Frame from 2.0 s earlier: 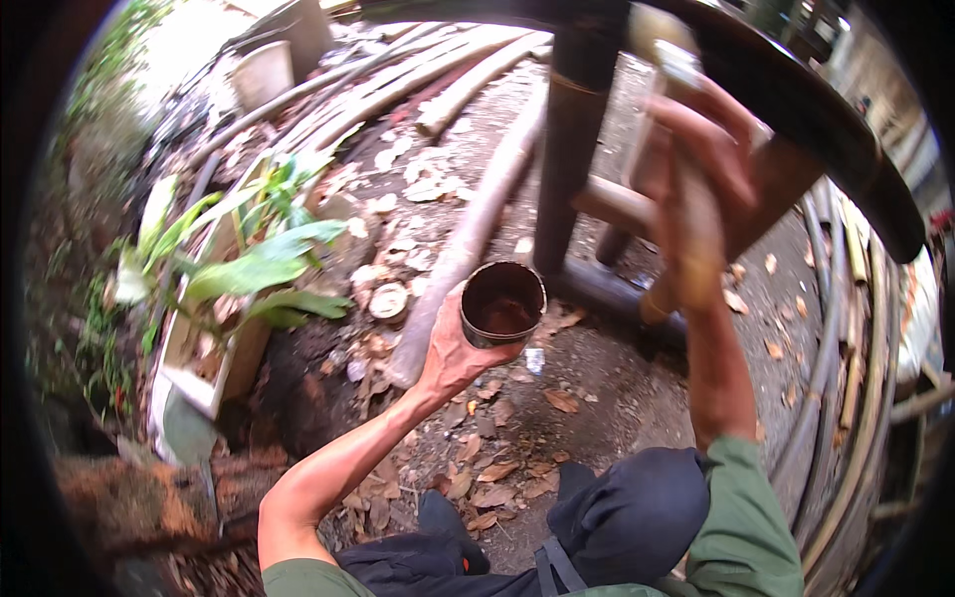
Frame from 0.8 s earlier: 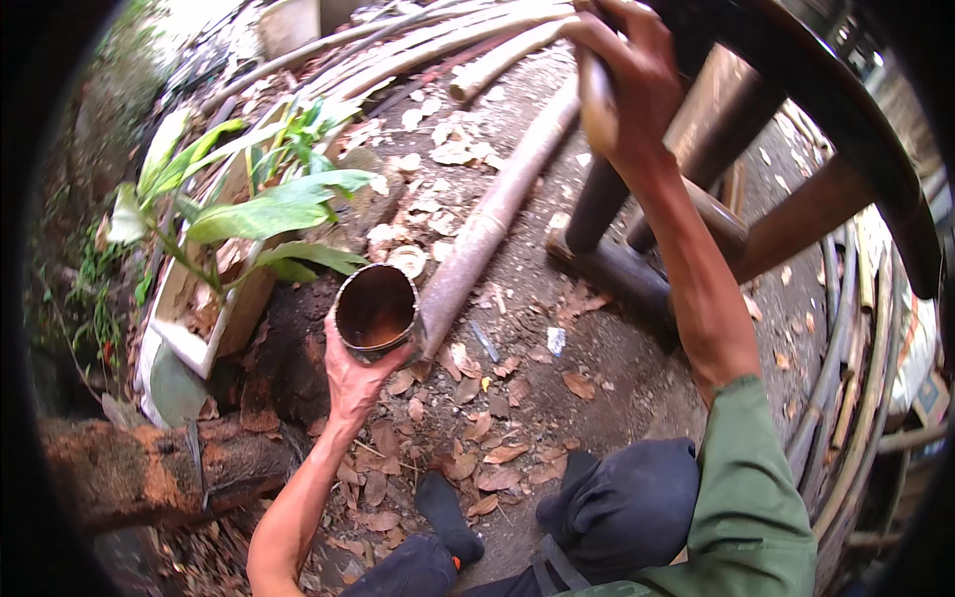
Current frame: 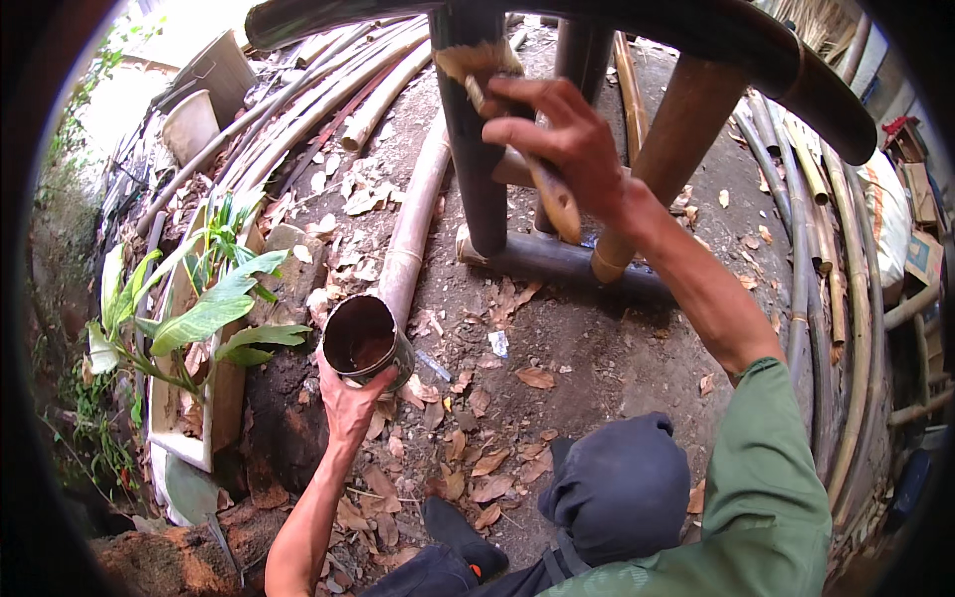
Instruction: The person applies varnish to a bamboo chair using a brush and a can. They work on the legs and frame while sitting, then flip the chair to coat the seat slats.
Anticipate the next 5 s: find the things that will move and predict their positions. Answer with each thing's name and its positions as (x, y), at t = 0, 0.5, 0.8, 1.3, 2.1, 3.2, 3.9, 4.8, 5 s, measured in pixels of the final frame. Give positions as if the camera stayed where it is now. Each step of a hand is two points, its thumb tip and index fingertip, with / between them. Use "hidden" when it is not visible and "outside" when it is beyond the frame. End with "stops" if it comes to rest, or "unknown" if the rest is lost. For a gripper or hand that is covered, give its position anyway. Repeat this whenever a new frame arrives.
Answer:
open metal varnish can: (364, 342) (375, 342) (397, 331) (411, 331) (436, 326) (448, 326) (438, 338) (435, 336) (452, 336)
wooden-handled paintbrush: (515, 127) (634, 122) (554, 103) (826, 209) (829, 218) (811, 174) (574, 128) (580, 121) (546, 177)
left hand: (395, 369)/(340, 327) (404, 372)/(351, 327) (422, 362)/(372, 315) (433, 364)/(387, 316) (452, 362)/(413, 311) (466, 363)/(425, 303) (460, 373)/(416, 317) (458, 370)/(408, 318) (471, 373)/(423, 318)
right hand: (514, 130)/(490, 132) (618, 110)/(609, 101) (557, 92)/(541, 86) (807, 177)/(807, 176) (814, 180)/(817, 173) (833, 185)/(826, 171) (579, 133)/(541, 117) (560, 129)/(556, 120) (516, 193)/(500, 163)

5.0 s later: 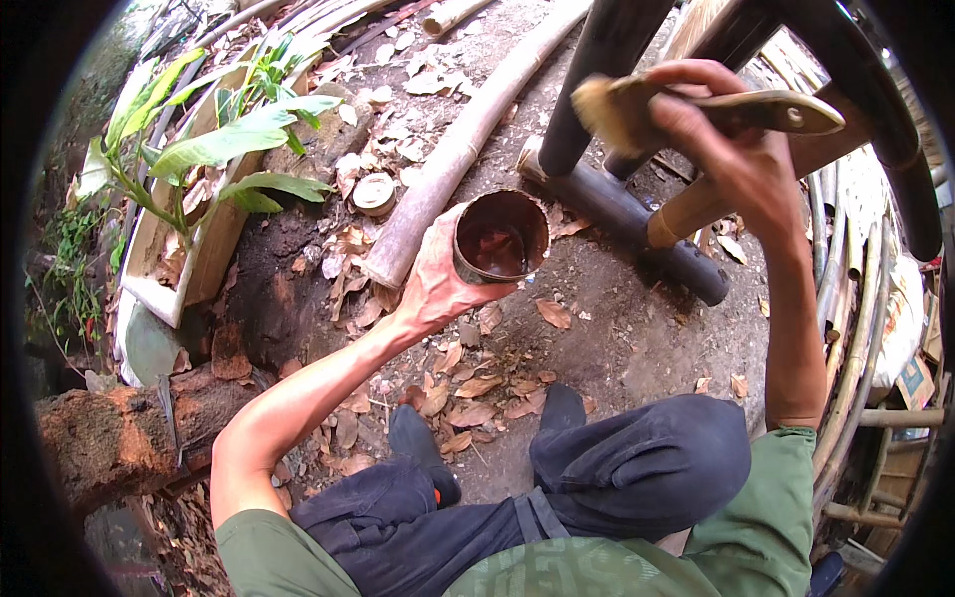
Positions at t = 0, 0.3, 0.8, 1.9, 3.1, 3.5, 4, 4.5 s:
open metal varnish can: (500, 239) (511, 256) (508, 264) (491, 266) (422, 270) (426, 263) (418, 251) (444, 252)
wooden-handled paintbrush: (694, 112) (546, 216) (532, 244) (578, 158) (541, 203) (541, 218) (713, 326) (726, 243)
left hand: (506, 285)/(474, 210) (523, 296)/(499, 215) (517, 308)/(491, 217) (500, 317)/(470, 232) (438, 312)/(395, 246) (450, 306)/(403, 235) (439, 295)/(396, 228) (454, 295)/(424, 229)
right hand: (661, 112)/(650, 79) (530, 239)/(522, 210) (518, 262)/(512, 235) (567, 153)/(558, 136) (545, 213)/(536, 208) (543, 220)/(536, 212) (712, 334)/(705, 320) (729, 235)/(730, 229)

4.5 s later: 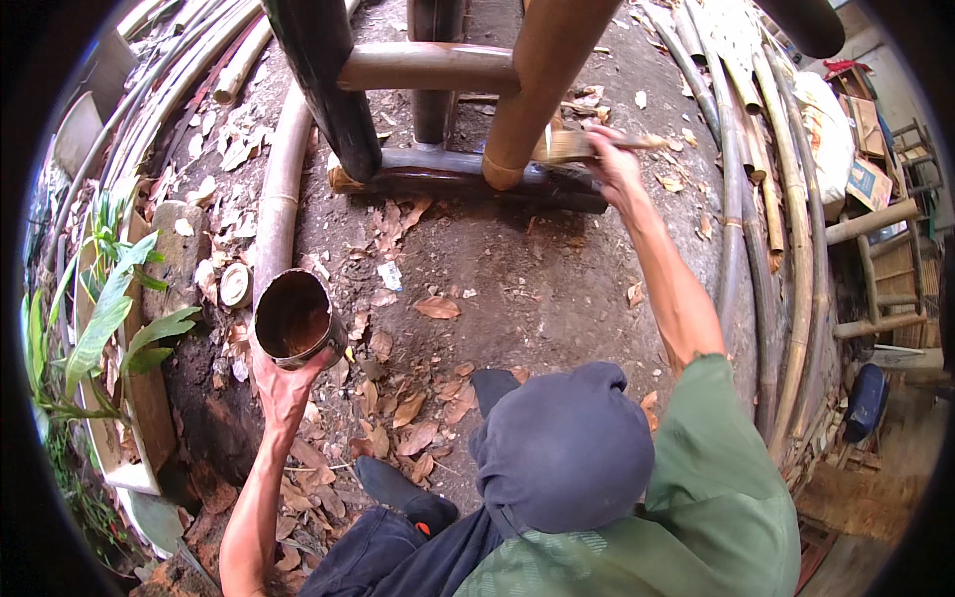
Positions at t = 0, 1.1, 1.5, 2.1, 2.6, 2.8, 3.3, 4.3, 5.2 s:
open metal varnish can: (297, 318) (308, 309) (290, 320) (281, 318) (285, 316) (289, 318) (268, 343) (295, 307) (293, 305)
wooden-handled paintbrush: (589, 145) (600, 131) (563, 206) (436, 175) (449, 148) (430, 131) (402, 170) (485, 226) (462, 248)
right hand: (588, 136)/(587, 129) (560, 111)/(553, 107) (553, 205)/(552, 192) (437, 172)/(424, 175) (442, 130)/(425, 126) (428, 139)/(414, 137) (424, 143)/(421, 136) (462, 233)/(463, 218) (450, 257)/(446, 229)

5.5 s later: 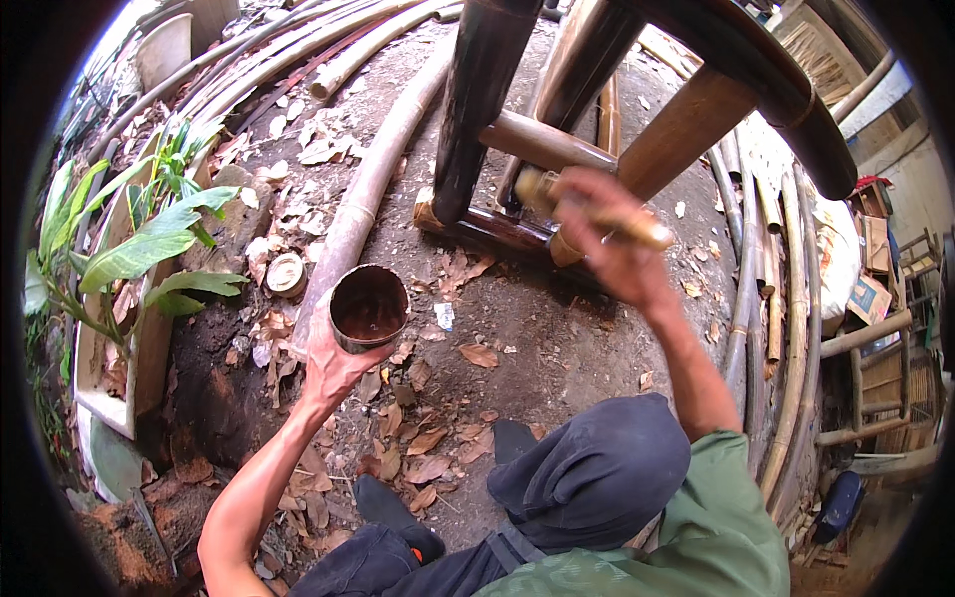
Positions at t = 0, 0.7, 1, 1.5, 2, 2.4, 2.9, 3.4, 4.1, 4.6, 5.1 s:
open metal varnish can: (369, 309) (363, 309) (371, 306) (361, 309) (353, 318) (353, 317) (358, 316) (358, 305) (343, 188) (354, 174) (381, 184)
wooden-handled paintbrush: (589, 209) (577, 95) (584, 76) (605, 177) (503, 217) (536, 223) (506, 191) (601, 228) (527, 207) (551, 139) (601, 86)
left hand: (388, 348)/(345, 288) (387, 351)/(337, 287) (389, 345)/(345, 283) (383, 348)/(336, 286) (374, 358)/(329, 295) (376, 356)/(328, 293) (384, 360)/(336, 295) (384, 341)/(341, 284) (366, 212)/(321, 175) (375, 200)/(334, 166) (401, 211)/(360, 169)
right hand: (556, 218)/(556, 192) (585, 107)/(562, 94) (558, 74)/(549, 66) (591, 194)/(581, 176) (504, 219)/(492, 214) (534, 228)/(527, 220) (520, 188)/(509, 180) (615, 243)/(611, 226) (528, 190)/(529, 174) (584, 132)/(575, 117) (601, 93)/(616, 97)

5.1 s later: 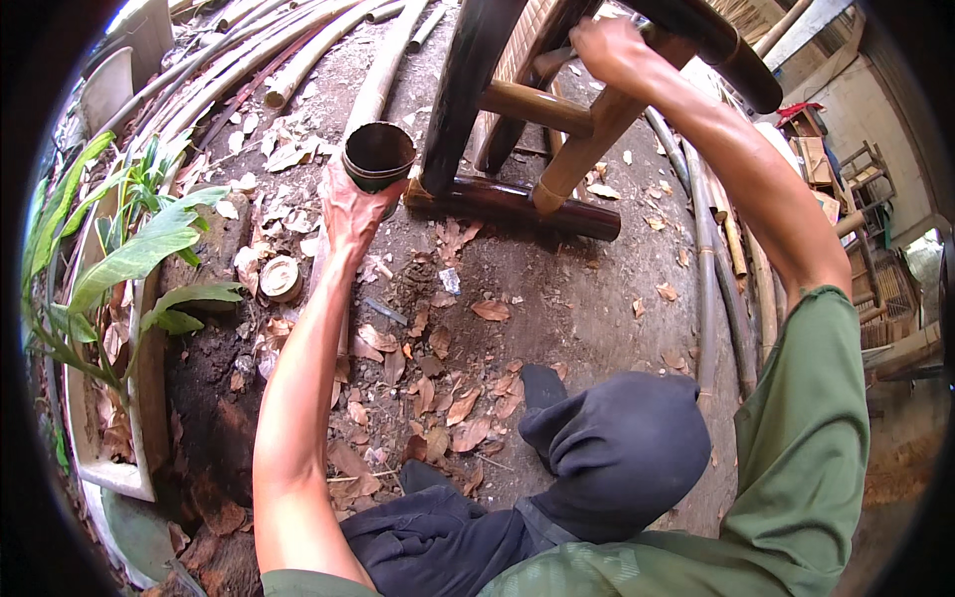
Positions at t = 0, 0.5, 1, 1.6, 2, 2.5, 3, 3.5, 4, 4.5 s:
open metal varnish can: (378, 158) (368, 167) (357, 170) (355, 184) (343, 186) (331, 193) (325, 200) (341, 176) (347, 178) (350, 164)
wooden-handled paintbrush: (563, 54) (545, 128) (503, 177) (489, 190) (516, 223) (471, 208) (420, 165) (430, 163) outside (692, 32)
left hand: (402, 180)/(354, 148) (390, 188)/(345, 156) (380, 190)/(348, 162) (379, 207)/(339, 175) (367, 209)/(323, 178) (354, 216)/(312, 185) (352, 222)/(312, 184) (360, 204)/(321, 162) (383, 198)/(341, 167) (372, 187)/(327, 162)
right hand: (565, 59)/(575, 61) (554, 122)/(548, 106) (507, 183)/(509, 178) (491, 196)/(491, 191) (513, 221)/(508, 206) (465, 212)/(461, 200) (428, 154)/(418, 150) (429, 156)/(419, 154) outside (667, 10)/(671, 3)

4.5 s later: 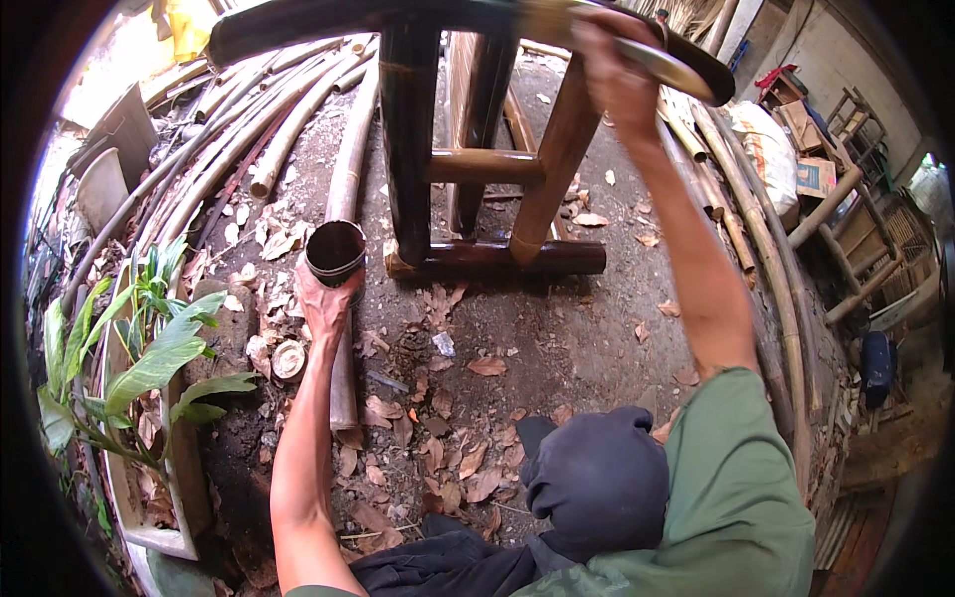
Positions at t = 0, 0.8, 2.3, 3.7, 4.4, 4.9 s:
open metal varnish can: (336, 254) (329, 280) (396, 300) (410, 292) (412, 288) (450, 314)
wooden-handled paintbrush: (612, 45) (557, 218) (642, 274) (566, 246) (537, 225) (463, 285)
left hand: (359, 271)/(315, 254) (353, 289)/(310, 266) (417, 326)/(377, 294) (428, 317)/(385, 281) (438, 313)/(397, 273) (464, 347)/(426, 287)
right hand: (579, 30)/(580, 20) (550, 215)/(544, 203) (632, 267)/(631, 260) (559, 236)/(546, 233) (513, 231)/(509, 214) (454, 302)/(445, 285)

